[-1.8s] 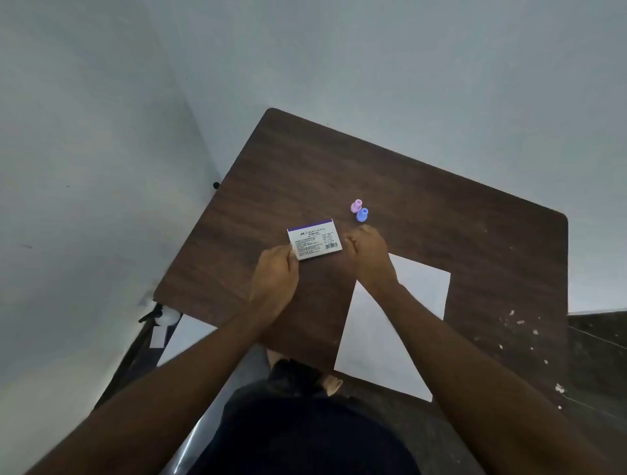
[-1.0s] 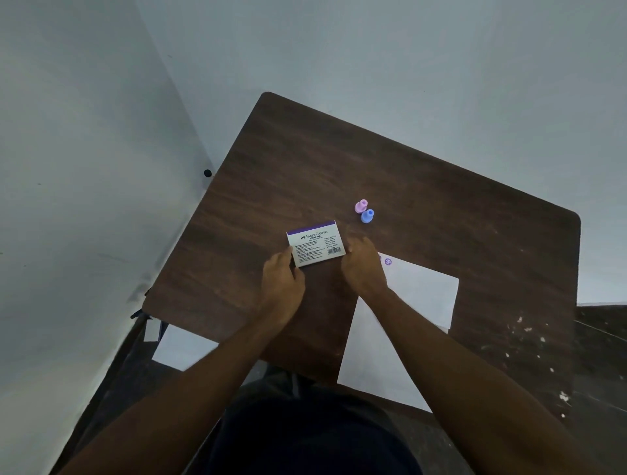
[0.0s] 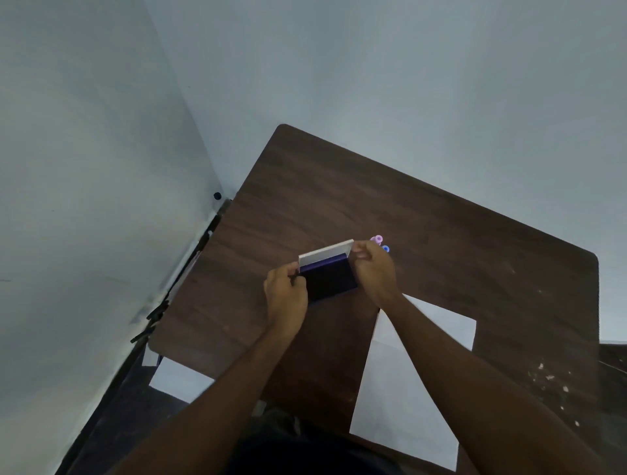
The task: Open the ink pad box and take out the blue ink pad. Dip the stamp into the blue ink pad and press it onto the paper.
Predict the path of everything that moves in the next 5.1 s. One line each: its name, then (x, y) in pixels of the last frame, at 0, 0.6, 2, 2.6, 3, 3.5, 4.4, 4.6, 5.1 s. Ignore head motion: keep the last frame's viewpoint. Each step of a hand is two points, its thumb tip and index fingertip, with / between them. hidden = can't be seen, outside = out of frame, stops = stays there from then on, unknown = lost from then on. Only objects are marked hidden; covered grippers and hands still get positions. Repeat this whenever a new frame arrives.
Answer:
small blue stamp: (386, 249) (386, 249) (367, 255) (342, 263) (330, 270) (336, 269) (338, 269) (336, 269) (326, 279)
round blue stamp cap: hidden hidden (360, 254) (323, 263) (294, 280) (289, 280) (282, 279) stops
left hand: (298, 278)/(302, 264) (305, 269)/(302, 249) (366, 253)/(363, 247) (327, 271)/(324, 257) (297, 288)/(297, 270) (290, 289)/(290, 278) (344, 278)/(334, 259) (342, 278)/(333, 260) (325, 307)/(305, 265)
right hand: (358, 251)/(349, 250) (344, 253)/(342, 243) (374, 253)/(367, 255) (349, 261)/(341, 262) (337, 272)/(325, 268) (341, 274)/(330, 268) (343, 269)/(330, 263) (344, 271)/(330, 266) (323, 283)/(330, 277)

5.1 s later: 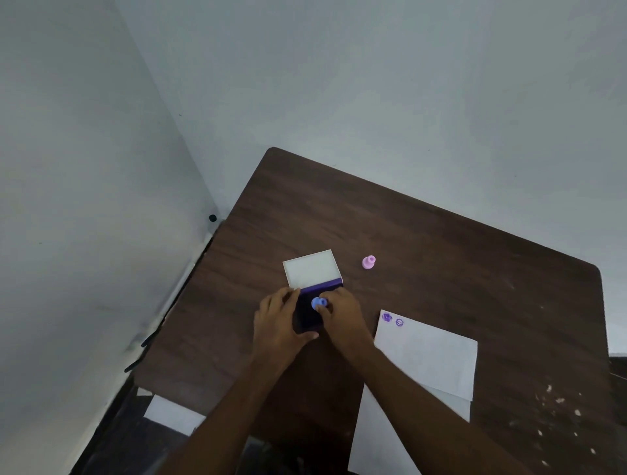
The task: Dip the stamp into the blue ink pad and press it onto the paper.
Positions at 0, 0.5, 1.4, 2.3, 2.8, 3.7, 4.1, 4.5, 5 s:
small blue stamp: (319, 303) (311, 305) (311, 304) (337, 304) (416, 329) stops
left hand: (318, 333)/(296, 289) (313, 327)/(296, 286) (313, 326)/(297, 287) (322, 323)/(307, 287) (400, 338)/(388, 310) stops
right hand: (316, 307)/(323, 300) (314, 323)/(313, 296) (311, 320)/(314, 296) (336, 316)/(341, 303) (408, 329)/(417, 332) stops

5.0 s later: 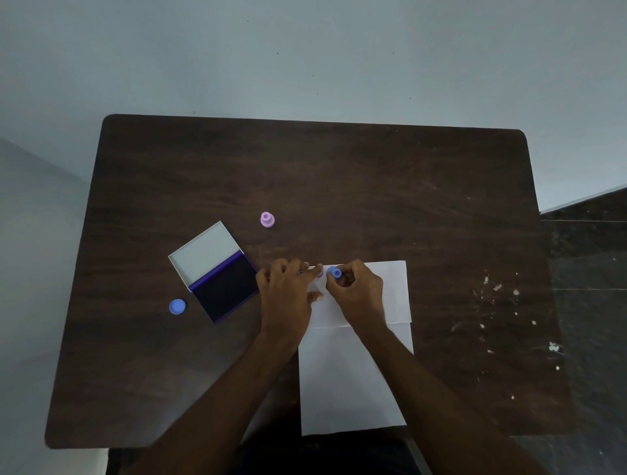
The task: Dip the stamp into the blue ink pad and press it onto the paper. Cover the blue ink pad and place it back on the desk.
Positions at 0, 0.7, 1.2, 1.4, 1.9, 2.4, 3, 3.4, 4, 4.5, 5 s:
small blue stamp: (335, 272) (333, 272) (333, 271) (333, 271) (368, 266) (356, 273) (260, 292) (196, 309) (188, 303) (191, 298) (183, 298)
round blue stamp cap: (177, 307) (177, 307) (177, 307) (177, 307) (177, 307) (177, 307) (177, 307) (177, 307) (172, 306) (158, 306) (168, 303)
left hand: (320, 291)/(307, 267) (320, 289)/(308, 266) (319, 289)/(308, 265) (319, 289)/(308, 265) (322, 290)/(311, 258) (321, 294)/(305, 259) (214, 314)/(213, 304) (179, 317)/(156, 301) (177, 311)/(163, 299) (162, 313)/(151, 298) (167, 314)/(151, 285)
right hand: (326, 276)/(339, 274) (323, 273)/(337, 273) (323, 273)/(337, 273) (323, 272)/(336, 273) (360, 265)/(368, 270) (353, 270)/(356, 274) (261, 294)/(261, 287) (200, 308)/(197, 310) (194, 303)/(190, 304) (196, 298)/(191, 299) (183, 299)/(186, 298)

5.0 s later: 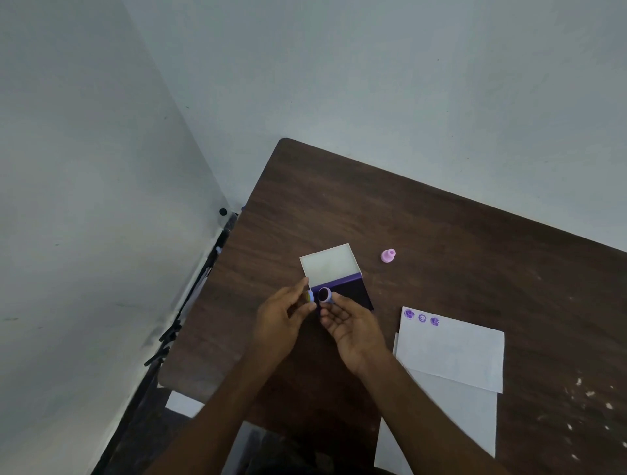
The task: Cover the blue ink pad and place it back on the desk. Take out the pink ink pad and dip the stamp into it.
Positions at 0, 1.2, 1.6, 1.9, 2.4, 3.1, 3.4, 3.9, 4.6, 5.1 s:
small blue stamp: (325, 296) (329, 296) (368, 291) (414, 273) (406, 269) hidden hidden hidden (405, 269) (405, 269)
round blue stamp cap: (311, 296) (323, 294) (362, 290) (405, 275) hidden hidden hidden hidden hidden hidden
small pink stamp: (388, 256) (388, 256) (388, 256) (388, 256) (388, 256) (389, 253) (397, 259) (402, 269) (382, 281) (372, 284)
round pink stamp cap: hidden hidden hidden hidden hidden (387, 255) (392, 258) (397, 268) (345, 287) (299, 298)
left hand: (310, 304)/(306, 276) (325, 308)/(321, 280) (344, 303)/(338, 281) (386, 279)/(372, 261) (386, 278)/(377, 262) (377, 277)/(371, 261) (386, 265)/(378, 250) (406, 270)/(396, 261) (350, 297)/(345, 281) (301, 300)/(300, 292)
right hand: (331, 297)/(323, 297) (335, 297)/(328, 295) (374, 292)/(374, 290) (409, 272)/(417, 270) (398, 271)/(403, 266) (393, 248)/(392, 252) (403, 255)/(405, 251) (410, 268)/(407, 262) (393, 281)/(386, 274) (381, 286)/(363, 277)

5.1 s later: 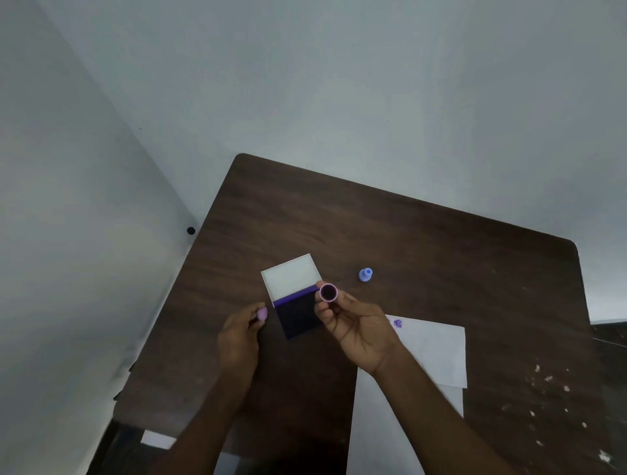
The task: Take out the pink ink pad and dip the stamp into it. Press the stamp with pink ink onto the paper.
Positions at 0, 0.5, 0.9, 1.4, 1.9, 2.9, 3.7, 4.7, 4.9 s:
small pink stamp: (328, 293) (328, 291) (326, 295) (298, 309) (298, 309) (298, 308) (413, 330) (406, 330) (406, 329)
left hand: (262, 315)/(261, 307) (280, 311)/(277, 298) (307, 325)/(291, 295) (303, 334)/(283, 295) (303, 331)/(281, 293) (303, 332)/(282, 294) (366, 346)/(350, 327) (399, 345)/(389, 312) (398, 346)/(389, 313)
right hand: (334, 295)/(318, 287) (332, 294)/(316, 287) (330, 296)/(326, 290) (306, 320)/(302, 305) (300, 322)/(299, 302) (300, 327)/(299, 300) (413, 331)/(416, 327) (406, 330)/(410, 330) (406, 329)/(410, 329)

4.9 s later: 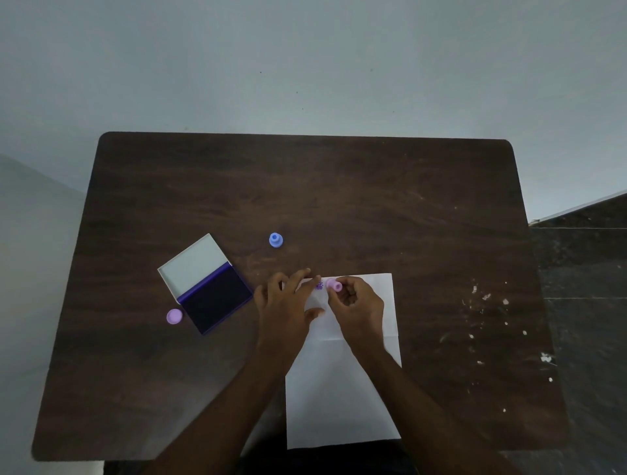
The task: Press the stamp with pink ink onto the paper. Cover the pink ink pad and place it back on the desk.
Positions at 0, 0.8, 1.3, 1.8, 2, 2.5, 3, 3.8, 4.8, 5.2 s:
small pink stamp: (334, 285) (335, 285) (334, 285) (333, 284) (333, 284) (333, 283) (332, 284) (350, 300) (300, 298) (224, 316)
left hand: (322, 307)/(310, 274) (323, 305)/(310, 272) (324, 304)/(311, 273) (324, 305)/(311, 273) (323, 304)/(310, 273) (323, 302)/(310, 272) (323, 304)/(309, 272) (324, 305)/(310, 269) (264, 322)/(246, 303) (191, 334)/(170, 317)
right hand: (328, 287)/(337, 284) (330, 284)/(337, 285) (330, 284)/(337, 284) (329, 284)/(336, 284) (326, 284)/(336, 283) (325, 285)/(337, 283) (324, 285)/(336, 283) (343, 297)/(351, 305) (295, 298)/(303, 293) (219, 318)/(229, 302)

